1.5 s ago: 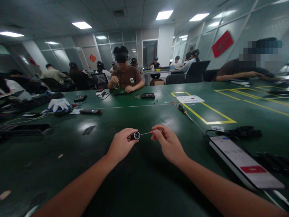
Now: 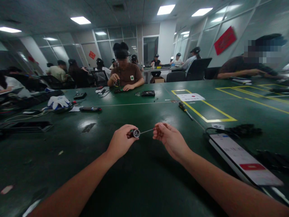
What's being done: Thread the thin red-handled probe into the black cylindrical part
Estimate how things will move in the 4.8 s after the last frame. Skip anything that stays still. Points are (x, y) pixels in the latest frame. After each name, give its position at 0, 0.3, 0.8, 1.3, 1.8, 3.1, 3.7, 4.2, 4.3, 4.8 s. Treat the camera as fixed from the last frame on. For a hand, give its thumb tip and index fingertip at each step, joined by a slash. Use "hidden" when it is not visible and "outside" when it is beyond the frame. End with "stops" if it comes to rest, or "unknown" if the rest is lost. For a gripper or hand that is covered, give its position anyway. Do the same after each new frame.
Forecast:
right hand: (159, 122)/(156, 126) (156, 125)/(153, 126) (151, 133)/(149, 133) (154, 126)/(151, 127) (157, 124)/(154, 126) (152, 130)/(149, 128) stops

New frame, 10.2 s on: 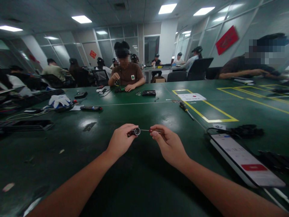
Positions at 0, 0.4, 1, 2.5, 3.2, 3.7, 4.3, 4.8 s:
thin red-handled probe: (151, 131) (150, 131) (150, 131) (150, 132) (152, 129) (153, 128) (150, 132) (157, 126)
right hand: (153, 131)/(149, 129) (152, 132)/(149, 129) (152, 132)/(149, 129) (151, 132)/(149, 130) (158, 124)/(154, 126) (157, 124)/(154, 125) (154, 126)/(150, 127) (162, 119)/(160, 124)

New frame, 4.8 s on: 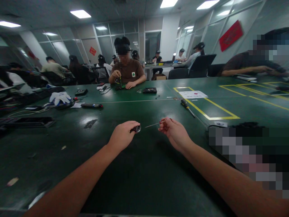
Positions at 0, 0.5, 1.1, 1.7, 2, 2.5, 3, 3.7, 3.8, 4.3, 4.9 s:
thin red-handled probe: (158, 124) (152, 125) (153, 125) (152, 127) (152, 128) (152, 127) (154, 124) (153, 125) (153, 125) (154, 124) (152, 127)
right hand: (163, 116)/(161, 121) (157, 120)/(155, 122) (157, 123)/(154, 122) (158, 121)/(153, 126) (158, 121)/(152, 124) (155, 122)/(151, 124) (161, 117)/(157, 121) (157, 121)/(153, 122) (157, 121)/(153, 122) (158, 122)/(154, 122) (157, 122)/(153, 125)

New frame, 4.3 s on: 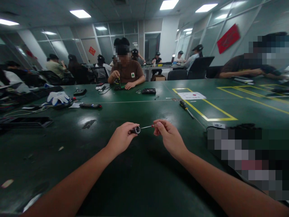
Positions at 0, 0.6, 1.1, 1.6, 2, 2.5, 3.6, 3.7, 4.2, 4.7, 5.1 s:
left hand: (135, 134)/(140, 126) (136, 135)/(137, 127) (136, 135)/(138, 125) (136, 135)/(138, 126) (136, 135)/(139, 128) (135, 135)/(140, 129) (136, 134)/(140, 126) (136, 134)/(140, 126) (138, 135)/(141, 132) (139, 137)/(138, 135) (139, 138)/(139, 134)

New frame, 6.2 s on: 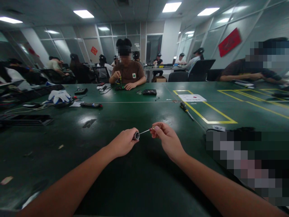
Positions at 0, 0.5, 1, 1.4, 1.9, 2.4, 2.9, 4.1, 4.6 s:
right hand: (154, 126)/(152, 126) (160, 121)/(157, 122) (158, 124)/(155, 124) (155, 128)/(152, 126) (156, 127)/(151, 127) (157, 122)/(154, 125) (157, 122)/(154, 123) (161, 118)/(158, 123) (155, 124)/(152, 125)

